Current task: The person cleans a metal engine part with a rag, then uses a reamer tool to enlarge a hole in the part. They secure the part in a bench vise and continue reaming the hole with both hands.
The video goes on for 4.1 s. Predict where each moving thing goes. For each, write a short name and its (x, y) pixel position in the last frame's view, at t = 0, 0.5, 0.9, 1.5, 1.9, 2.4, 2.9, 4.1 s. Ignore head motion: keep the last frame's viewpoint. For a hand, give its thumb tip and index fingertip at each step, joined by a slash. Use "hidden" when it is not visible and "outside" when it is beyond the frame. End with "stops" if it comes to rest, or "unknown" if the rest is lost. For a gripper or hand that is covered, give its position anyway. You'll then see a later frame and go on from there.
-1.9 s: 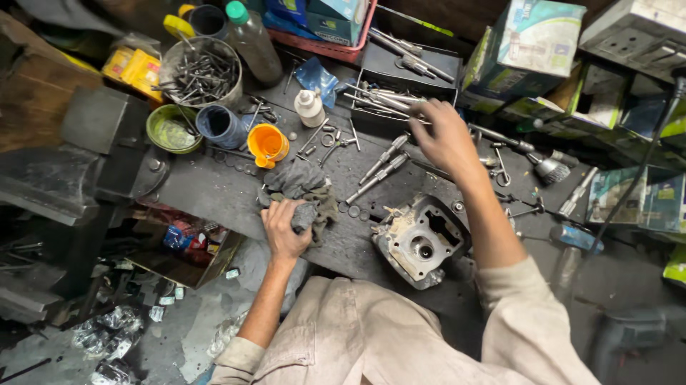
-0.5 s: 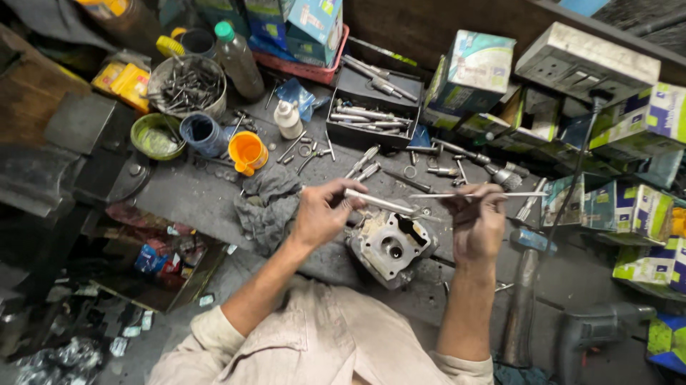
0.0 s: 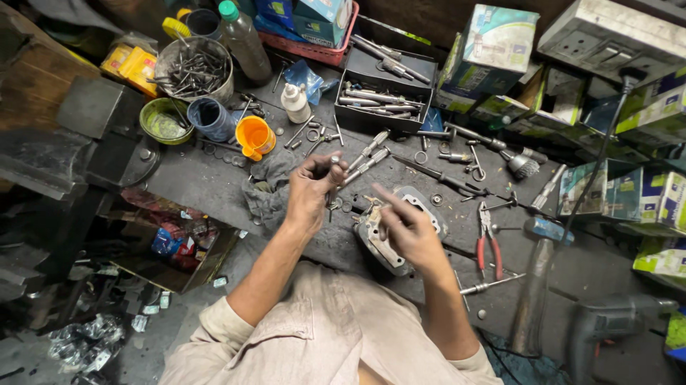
steel cutter holder shaft: (336, 165) (359, 198) (249, 197) (213, 211) (225, 197) (263, 189) (307, 206) (397, 202)
thin steel crossbar rod: (442, 183) (349, 187) (224, 217) (173, 236) (185, 215) (230, 204) (282, 212) hidden
dark gray rag: (270, 187) (270, 187) (270, 187) (294, 162) (433, 75) (401, 144) (443, 135) (391, 207)
olive green rag: (302, 206) (302, 206) (302, 206) (297, 193) (336, 209) stops
small gray cutter ring: hidden hidden hidden (241, 196) (254, 183) (291, 180) hidden hidden
left hand: (341, 167)/(340, 157) (366, 200)/(344, 162) (196, 190)/(224, 179) (143, 213)/(159, 211) (160, 192)/(176, 193) (212, 176)/(227, 178) (276, 178)/(287, 186) (399, 219)/(407, 202)
right hand: (383, 213)/(376, 190) (371, 207)/(376, 200) (321, 204)/(315, 172) (331, 150)/(339, 147) (512, 52)/(489, 33) (389, 170)/(417, 154) (436, 150)/(428, 141) (382, 238)/(380, 224)

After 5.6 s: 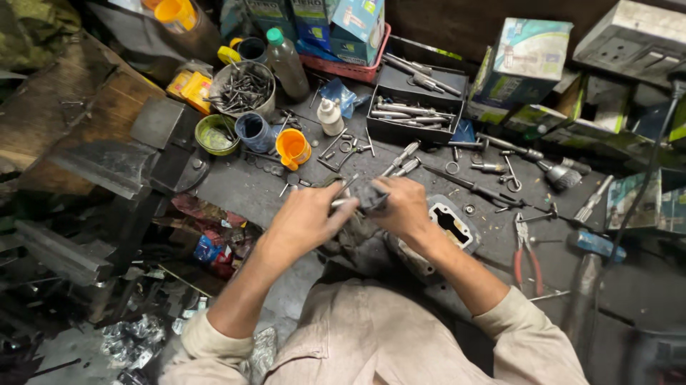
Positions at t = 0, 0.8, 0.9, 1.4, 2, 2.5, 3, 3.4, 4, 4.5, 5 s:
steel cutter holder shaft: (343, 202) (254, 258) (264, 260) (319, 242) (323, 239) (325, 247) (332, 246) (231, 176) (321, 197) (336, 202) (335, 217)
thin steel crossbar rod: (343, 189) (218, 249) (233, 246) (285, 223) (293, 213) (298, 220) (300, 224) (236, 216) (300, 223) (315, 230) (311, 246)
dark gray rag: (370, 197) (325, 189) (308, 197) stops
small gray cutter ring: hidden (280, 256) (293, 259) (350, 251) (354, 250) (358, 260) (371, 255) (394, 253) (429, 250) hidden hidden
left hand: (350, 199)/(336, 199) (238, 232)/(234, 253) (248, 234)/(250, 251) (305, 208)/(313, 222) (314, 207)/(321, 221) (317, 213)/(326, 215) (320, 217)/(328, 216) (210, 194)/(245, 174) (319, 208)/(327, 213) (333, 214)/(332, 227) (330, 231)/(331, 242)
right hand: (368, 208)/(370, 189) (330, 186)/(338, 178) (326, 201)/(338, 175) (344, 266)/(352, 239) (353, 272)/(358, 241) (357, 271)/(355, 255) (377, 262)/(359, 238) (404, 249)/(386, 259) (411, 253)/(409, 241) (478, 146)/(471, 132) (407, 155)/(411, 148)

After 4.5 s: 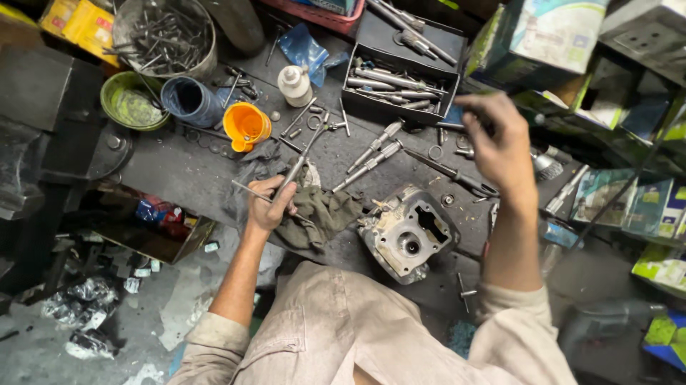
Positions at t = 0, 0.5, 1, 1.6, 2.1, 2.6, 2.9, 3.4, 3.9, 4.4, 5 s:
steel cutter holder shaft: (296, 169) (295, 186) (295, 201) (298, 196) (298, 188) (297, 187) (298, 191) (295, 190) (297, 173) (365, 230) (353, 285)
thin steel crossbar rod: (272, 201) (267, 220) (265, 233) (267, 232) (271, 222) (271, 221) (272, 224) (271, 221) (271, 210) (321, 244) (313, 258)
small blue cutter ring: hidden hidden hidden hidden hidden hidden hidden hidden (418, 129) (449, 223) (388, 302)
left hand: (292, 183)/(292, 196) (290, 203)/(291, 214) (289, 218)/(289, 226) (292, 215)/(291, 225) (294, 204)/(295, 214) (294, 204)/(295, 211) (294, 207)/(295, 215) (293, 203)/(294, 213) (289, 191)/(291, 204) (356, 244)/(353, 233) (333, 287)/(329, 286)
right hand: (464, 117)/(460, 100) (380, 116)/(384, 106) (386, 122)/(390, 124) (384, 115)/(356, 116) (391, 88)/(397, 77) (371, 101)/(383, 82) (375, 102)/(381, 98) (381, 88)/(376, 85) (427, 130)/(435, 132) (442, 231)/(452, 215) (390, 315)/(390, 312)

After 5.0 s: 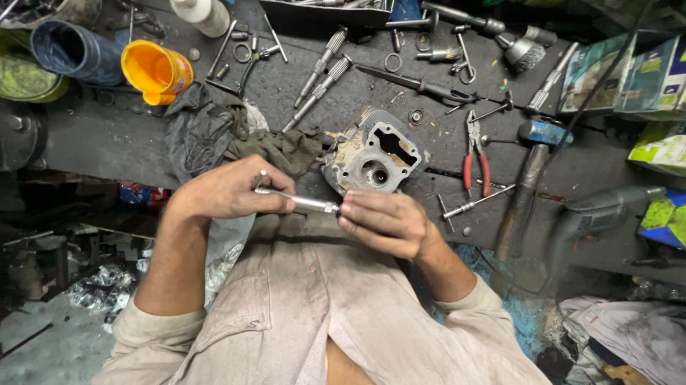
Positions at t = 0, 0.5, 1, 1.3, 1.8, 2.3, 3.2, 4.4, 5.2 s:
steel cutter holder shaft: (305, 201) (289, 219) (276, 218) (278, 209) (287, 195) (274, 200) (271, 206) (284, 198) (584, 199)
thin steel crossbar rod: (262, 183) (251, 192) (234, 197) (230, 186) (235, 171) (215, 182) (214, 199) (227, 192) (500, 226)
small blue cutter ring: (341, 210) (321, 224) (311, 221) (312, 210) (321, 197) (310, 202) (303, 208) (314, 198) (644, 169)
left hand: (287, 208)/(287, 209) (268, 212)/(265, 229) (255, 212)/(250, 227) (249, 201)/(255, 213) (259, 178)/(270, 189) (249, 188)/(255, 189) (248, 198)/(250, 196) (256, 193)/(263, 190) (257, 294)/(202, 208)
right hand: (346, 222)/(343, 219) (320, 237)/(323, 215) (328, 214)/(313, 202) (337, 187)/(316, 211) (336, 180)/(324, 215) (330, 176)/(323, 245) (333, 180)/(312, 234) (365, 169)/(315, 181) (592, 217)/(591, 184)

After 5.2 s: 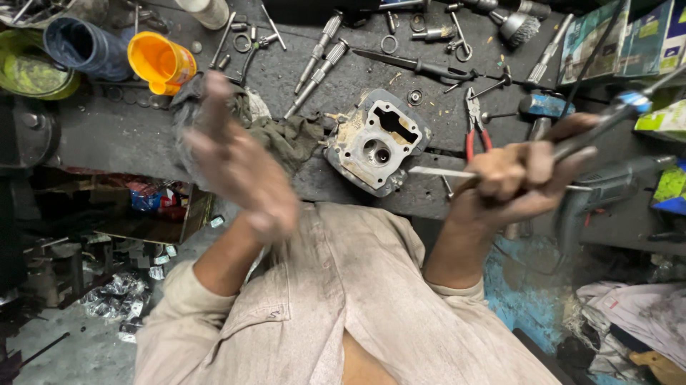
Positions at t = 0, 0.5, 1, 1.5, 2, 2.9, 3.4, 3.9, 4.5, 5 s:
steel cutter holder shaft: (579, 141) (522, 159) (424, 191) (410, 176) (401, 157) (397, 142) (419, 164) (419, 177) (380, 148) (373, 140)
thin steel crossbar rod: (498, 179) (544, 208) (442, 224) (434, 211) (439, 178) (430, 157) (449, 186) (446, 183) (395, 159) (396, 157)
aluminium cylinder head: (376, 142) (376, 142) (392, 134) (387, 142) (390, 134) (391, 125) (405, 140) (398, 142) (365, 126) (366, 122)
small blue cutter ring: (633, 103) (528, 130) (406, 170) (395, 163) (390, 147) (388, 133) (405, 152) (395, 157) (360, 132) (359, 131)
left hand: (265, 226)/(209, 128) (334, 125)/(323, 93) (363, 102)/(377, 89) (356, 112)/(359, 101) (361, 105)/(357, 89) (368, 97)/(371, 90) (392, 126)/(396, 127) (383, 132)/(388, 134) (336, 99)/(346, 99) (338, 87)/(344, 83)
right hand: (588, 159)/(584, 122) (522, 173)/(505, 145) (419, 201)/(419, 181) (416, 202)/(403, 168) (421, 182)/(397, 157) (424, 159)/(410, 147) (421, 187)/(409, 166) (438, 157)/(422, 157) (409, 142)/(414, 134) (398, 159)/(376, 129)

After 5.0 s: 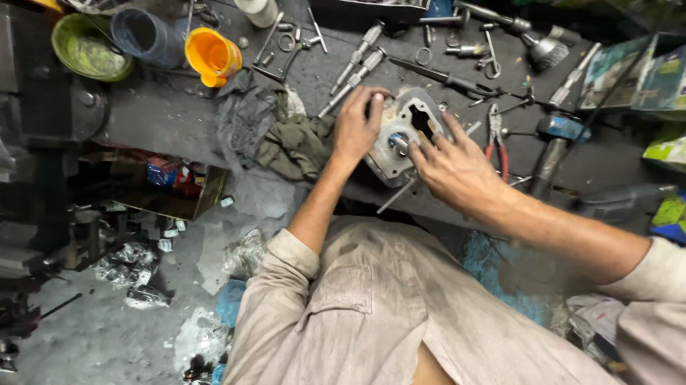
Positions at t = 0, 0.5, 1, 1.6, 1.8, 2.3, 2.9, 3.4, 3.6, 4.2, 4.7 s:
steel cutter holder shaft: (408, 150) (423, 176) (425, 173) (426, 178) (430, 187) (419, 156) (441, 193) (420, 152) (422, 172) (434, 176) (428, 188)
thin steel crossbar rod: (428, 168) (454, 209) (448, 187) (465, 207) (460, 199) (447, 180) (470, 207) (452, 178) (457, 207) (458, 188) (458, 227)
aluminium cylinder head: (404, 134) (419, 150) (416, 142) (426, 148) (423, 151) (421, 143) (428, 143) (423, 139) (428, 143) stops
small blue cutter ring: (396, 140) (414, 168) (405, 152) (417, 168) (418, 172) (408, 144) (419, 172) (410, 143) (414, 165) (413, 153) (418, 180)
left hand: (379, 96)/(384, 93) (393, 124)/(400, 121) (392, 115)/(398, 112) (403, 119)/(409, 114) (403, 125)/(394, 113) (399, 108)/(400, 107) (398, 125)/(402, 128) (410, 116)/(406, 115) (411, 125)/(407, 124) (412, 126)/(407, 126) (416, 131)/(411, 129)
right hand: (429, 170)/(412, 140) (437, 196)/(433, 168) (437, 169)/(448, 150) (440, 202)/(445, 178) (419, 195)/(427, 193) (441, 209)/(428, 152) (433, 188)/(432, 188) (439, 196)/(430, 146) (432, 199)/(433, 170) (463, 168)/(471, 154) (441, 222)/(440, 184)

